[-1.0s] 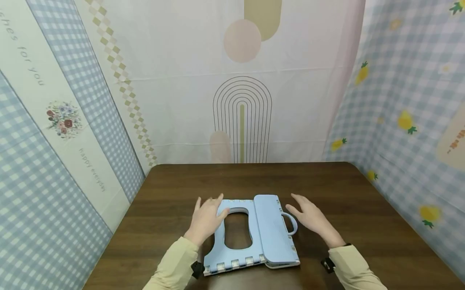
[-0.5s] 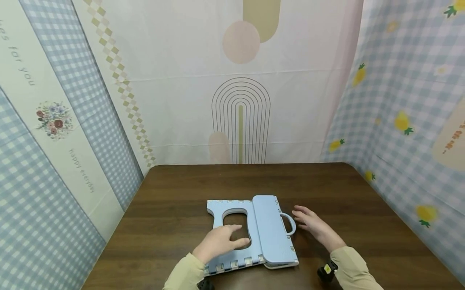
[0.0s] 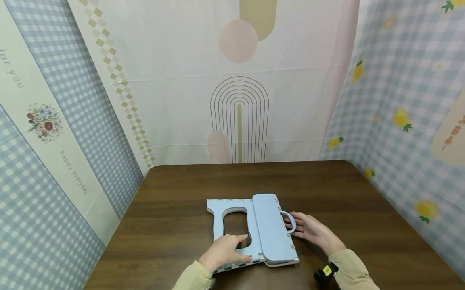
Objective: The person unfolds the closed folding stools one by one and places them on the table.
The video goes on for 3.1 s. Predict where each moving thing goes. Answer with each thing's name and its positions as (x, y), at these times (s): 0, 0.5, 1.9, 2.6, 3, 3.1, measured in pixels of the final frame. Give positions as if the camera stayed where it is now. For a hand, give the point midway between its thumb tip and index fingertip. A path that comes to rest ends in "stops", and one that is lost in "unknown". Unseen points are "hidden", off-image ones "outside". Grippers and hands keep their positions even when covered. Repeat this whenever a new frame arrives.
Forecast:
blue and white folding stool: (252, 231) (252, 231) (257, 204) (252, 199) stops
left hand: (252, 248) (251, 256) (255, 229) (256, 222) stops
right hand: (291, 213) (293, 214) (279, 171) (259, 167) (252, 167) (252, 167)

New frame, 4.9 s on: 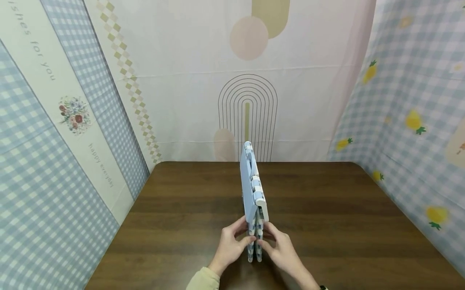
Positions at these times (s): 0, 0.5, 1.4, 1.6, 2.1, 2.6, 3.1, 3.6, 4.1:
blue and white folding stool: (254, 201) (258, 200) (256, 200) (261, 194) (264, 190) (264, 193) (269, 186) stops
left hand: (254, 224) (251, 225) (242, 223) (247, 216) (248, 211) (246, 214) (233, 186) (257, 156) (260, 163)
right hand: (259, 231) (270, 231) (277, 228) (283, 220) (288, 213) (289, 215) (303, 169) (274, 156) (272, 164)

